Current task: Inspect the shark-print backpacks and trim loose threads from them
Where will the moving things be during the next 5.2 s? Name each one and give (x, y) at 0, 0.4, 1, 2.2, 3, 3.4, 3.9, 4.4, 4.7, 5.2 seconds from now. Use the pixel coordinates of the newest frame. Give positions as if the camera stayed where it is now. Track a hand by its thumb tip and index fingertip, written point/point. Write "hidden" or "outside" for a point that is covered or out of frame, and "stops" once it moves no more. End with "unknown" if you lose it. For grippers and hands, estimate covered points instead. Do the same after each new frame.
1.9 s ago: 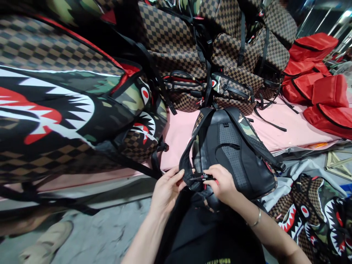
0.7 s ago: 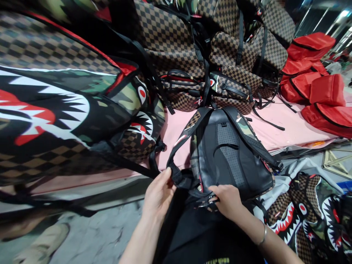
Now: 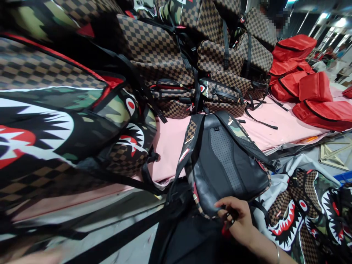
shark-print backpack with black padded back: (224, 158) (225, 159) (221, 157) (219, 157) (219, 156) (220, 161) (218, 162) (216, 161) stops
black thread snips with red cloth: (229, 215) (218, 204) (212, 199) (209, 202) (211, 202) (221, 186) (209, 168) (206, 166) (207, 165) (204, 161)
right hand: (220, 213)/(214, 210) (208, 209)/(204, 203) (213, 203)/(212, 197) (216, 207)/(214, 202) (217, 208)/(215, 205) (218, 189)/(219, 188) (206, 171)/(209, 168) (204, 169)/(206, 167) (205, 166)/(206, 166) (203, 164)/(204, 163)

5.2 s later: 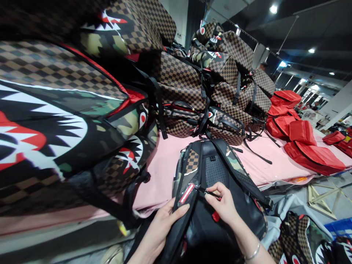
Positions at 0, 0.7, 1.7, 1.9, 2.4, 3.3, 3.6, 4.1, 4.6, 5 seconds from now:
shark-print backpack with black padded back: (217, 194) (211, 197) (204, 199) (203, 200) (206, 202) stops
black thread snips with red cloth: (208, 193) (204, 182) (195, 175) (191, 179) (188, 184) (193, 174) (192, 175) (188, 179) (178, 190) (195, 188)
left hand: (191, 204)/(191, 196) (183, 211)/(185, 198) (172, 213)/(177, 205) (173, 213)/(177, 206) (178, 212)/(183, 196) (169, 210)/(173, 203) (168, 211)/(175, 199) (170, 210)/(177, 200) (176, 208)/(181, 194) (175, 203)/(167, 187)
right hand: (206, 196)/(207, 194) (202, 186)/(204, 183) (195, 182)/(193, 177) (189, 186)/(188, 183) (184, 195)/(185, 189) (191, 179)/(189, 175) (191, 180)/(190, 174) (185, 183)/(186, 180) (180, 192)/(178, 191) (194, 191)/(192, 185)

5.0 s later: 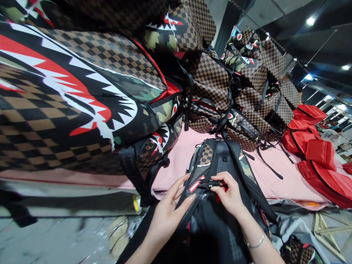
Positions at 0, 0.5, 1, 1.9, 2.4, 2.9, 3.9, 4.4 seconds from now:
shark-print backpack with black padded back: (224, 199) (227, 197) (227, 198) (232, 201) (229, 199) (234, 199) stops
black thread snips with red cloth: (213, 184) (203, 201) (197, 199) (212, 197) (203, 199) (216, 193) (208, 232) (189, 247)
left hand: (197, 194)/(189, 177) (190, 188)/(188, 193) (188, 190)/(187, 192) (190, 187)/(188, 190) (180, 191)/(179, 194) (110, 248)/(107, 236) (179, 217)/(182, 211) (189, 216)/(187, 214)
right hand: (212, 187)/(211, 181) (202, 210)/(203, 202) (199, 209)/(198, 199) (200, 201)/(202, 204) (193, 203)/(197, 207) (206, 198)/(210, 204) (201, 236)/(194, 235) (189, 244)/(184, 237)

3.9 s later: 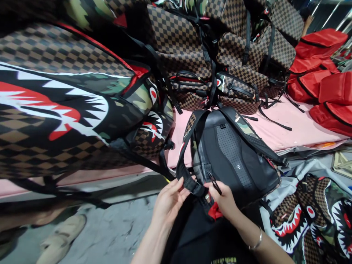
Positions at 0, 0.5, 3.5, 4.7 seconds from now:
shark-print backpack with black padded back: (232, 156) (231, 155) (219, 157) (217, 162)
black thread snips with red cloth: (215, 185) (201, 197) (254, 177) (256, 180)
left hand: (186, 180)/(188, 176) (191, 178)/(191, 177) (230, 181)/(223, 163) (241, 177)/(239, 179)
right hand: (209, 188)/(204, 188) (200, 195)/(195, 192) (242, 184)/(244, 179) (256, 183)/(255, 181)

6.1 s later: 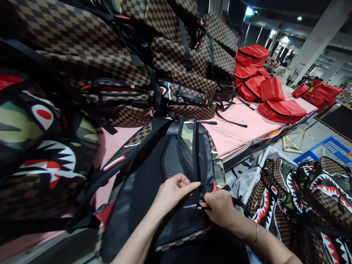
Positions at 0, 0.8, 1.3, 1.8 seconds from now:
shark-print backpack with black padded back: (164, 185) (160, 190) stops
black thread snips with red cloth: (203, 204) (203, 178) (200, 182) (196, 184)
left hand: (200, 183)/(189, 187) (185, 185)/(178, 180) stops
right hand: (204, 203)/(208, 205) (205, 180)/(200, 175) (203, 181)/(199, 178) (200, 183)/(197, 182)

